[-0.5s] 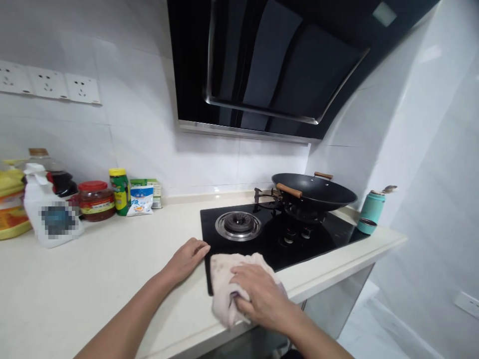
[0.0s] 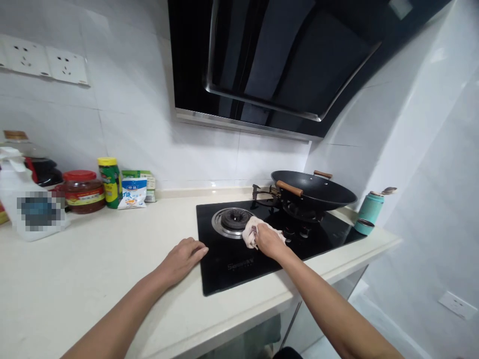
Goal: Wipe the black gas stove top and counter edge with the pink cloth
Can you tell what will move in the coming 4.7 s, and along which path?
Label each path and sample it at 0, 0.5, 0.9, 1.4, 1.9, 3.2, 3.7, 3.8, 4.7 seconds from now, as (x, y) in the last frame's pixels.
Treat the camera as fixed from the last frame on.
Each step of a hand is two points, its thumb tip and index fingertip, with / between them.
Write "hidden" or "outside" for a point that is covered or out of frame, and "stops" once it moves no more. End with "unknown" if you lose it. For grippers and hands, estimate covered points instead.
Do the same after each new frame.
pink cloth: (256, 233) (270, 216) (286, 221) (267, 222) (269, 242) (298, 224) (274, 218) (269, 218) (210, 273)
left hand: (207, 248)/(207, 253) (208, 250)/(207, 256) (209, 253)/(208, 254) (210, 253)/(208, 254) (209, 254)/(207, 252) (210, 255)/(208, 249) (211, 255)/(208, 250) (211, 255)/(209, 250) (201, 240)/(204, 242)
right hand: (256, 234)/(255, 232) (268, 216)/(262, 215) (280, 222)/(281, 218) (259, 219)/(264, 220) (266, 243)/(269, 242) (290, 222)/(292, 221) (270, 215)/(273, 213) (264, 215)/(267, 212) (201, 292)/(205, 269)

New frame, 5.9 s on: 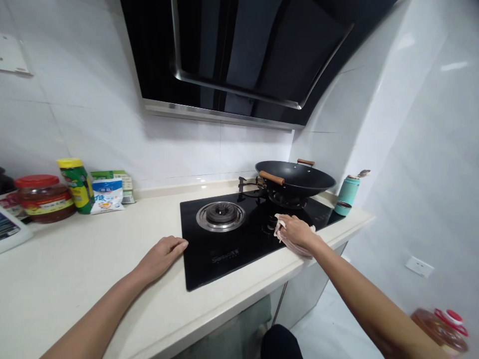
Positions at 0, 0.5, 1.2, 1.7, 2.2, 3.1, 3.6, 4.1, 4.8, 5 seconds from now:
pink cloth: (292, 238) (303, 247) (313, 228) (372, 314) (339, 291) (287, 254) (287, 251) (251, 274) (209, 291) (233, 267)
left hand: (189, 242)/(189, 248) (190, 244)/(189, 247) (189, 245)/(190, 247) (189, 248)/(190, 245) (191, 283)/(192, 273) (223, 275)/(223, 263) (325, 260)/(314, 241) (280, 262)/(261, 243) (237, 266)/(227, 249) (256, 250)/(248, 236)
right hand: (281, 227)/(276, 220) (296, 237)/(287, 230) (306, 215)/(313, 217) (347, 277)/(355, 290) unknown

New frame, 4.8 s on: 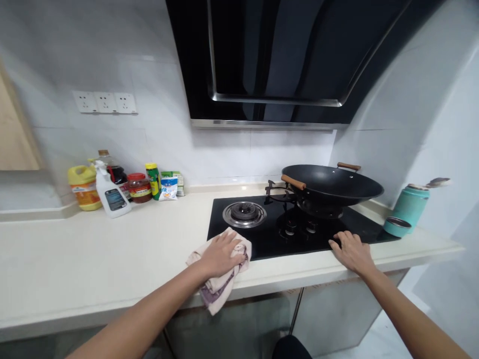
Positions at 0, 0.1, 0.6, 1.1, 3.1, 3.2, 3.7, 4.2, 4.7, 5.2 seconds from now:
pink cloth: (221, 269) (244, 257) (273, 221) (277, 216) (218, 214) (218, 217) (218, 263) (129, 290) (170, 301) (275, 279)
left hand: (245, 256)/(242, 241) (266, 247)/(263, 234) (287, 213)/(282, 207) (287, 210)/(279, 205) (226, 205)/(220, 202) (227, 208)/(220, 205) (234, 251)/(230, 237) (149, 272)/(150, 263) (195, 304)/(189, 278) (304, 321)/(294, 269)
right hand: (332, 239)/(334, 240) (331, 239)/(333, 240) (331, 238)/(333, 239) (332, 237)/(334, 237) (337, 245)/(338, 241) (335, 243)/(338, 241) (335, 241)/(338, 239) (334, 242)/(336, 239) (334, 243)/(337, 239) (317, 262)/(307, 252)

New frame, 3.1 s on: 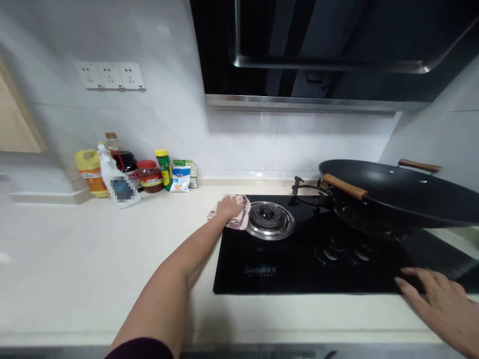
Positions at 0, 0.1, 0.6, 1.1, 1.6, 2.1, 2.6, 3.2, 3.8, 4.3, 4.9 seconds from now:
pink cloth: (234, 212) (233, 216) (232, 285) (119, 312) (166, 341) (312, 326) (312, 347) (246, 323) (308, 294) (404, 298) (429, 307)
left hand: (244, 203)/(236, 198) (244, 207)/(236, 202) (254, 275)/(248, 250) (144, 292)/(149, 273) (198, 350)/(193, 310) outside/(343, 321) outside/(306, 322) (208, 355)/(224, 301) (177, 294)/(181, 278) stops
right hand: (403, 282)/(400, 274) (402, 280)/(400, 273) (401, 276)/(400, 270) (398, 277)/(397, 269) (400, 279)/(400, 270) (413, 349)/(381, 313) outside (203, 355)/(218, 290) (299, 264)/(293, 258) (411, 274)/(403, 269) (409, 294)/(426, 279)

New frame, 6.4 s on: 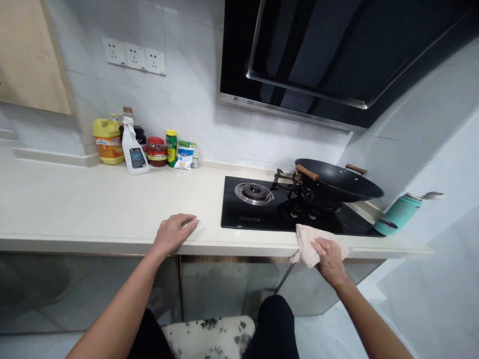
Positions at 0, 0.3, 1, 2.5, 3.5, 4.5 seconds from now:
pink cloth: (314, 246) (338, 246) (236, 242) (332, 224) (302, 204) (282, 200)
right hand: (316, 255)/(309, 244) (333, 258)/(331, 241) (228, 261)/(225, 238) (333, 222)/(333, 220) (297, 198)/(301, 199) (273, 195)/(275, 194)

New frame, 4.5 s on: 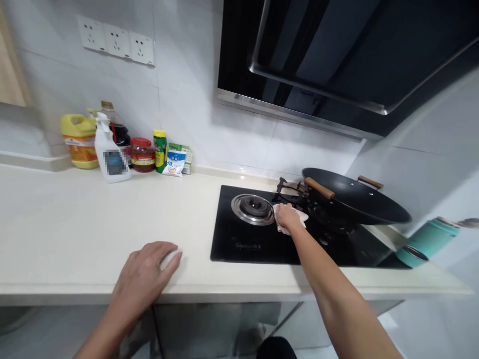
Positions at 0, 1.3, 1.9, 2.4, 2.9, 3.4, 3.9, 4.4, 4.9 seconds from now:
pink cloth: (287, 217) (249, 295) (240, 250) (230, 295) (307, 271) (276, 238) (269, 236) (216, 240) (257, 264)
left hand: (178, 256)/(177, 252) (170, 253)/(174, 251) (173, 256)/(176, 253) (168, 251)/(172, 251) (171, 254)/(174, 254) (171, 256)/(174, 256) (174, 258)/(177, 256) (170, 254)/(173, 251) (170, 252)/(172, 252)
right hand: (277, 211)/(278, 210) (243, 267)/(236, 254) (223, 243)/(230, 228) (223, 288)/(210, 270) (303, 249)/(297, 246) (284, 219)/(282, 207) (260, 232)/(262, 224) (203, 240)/(204, 226) (256, 263)/(253, 252)

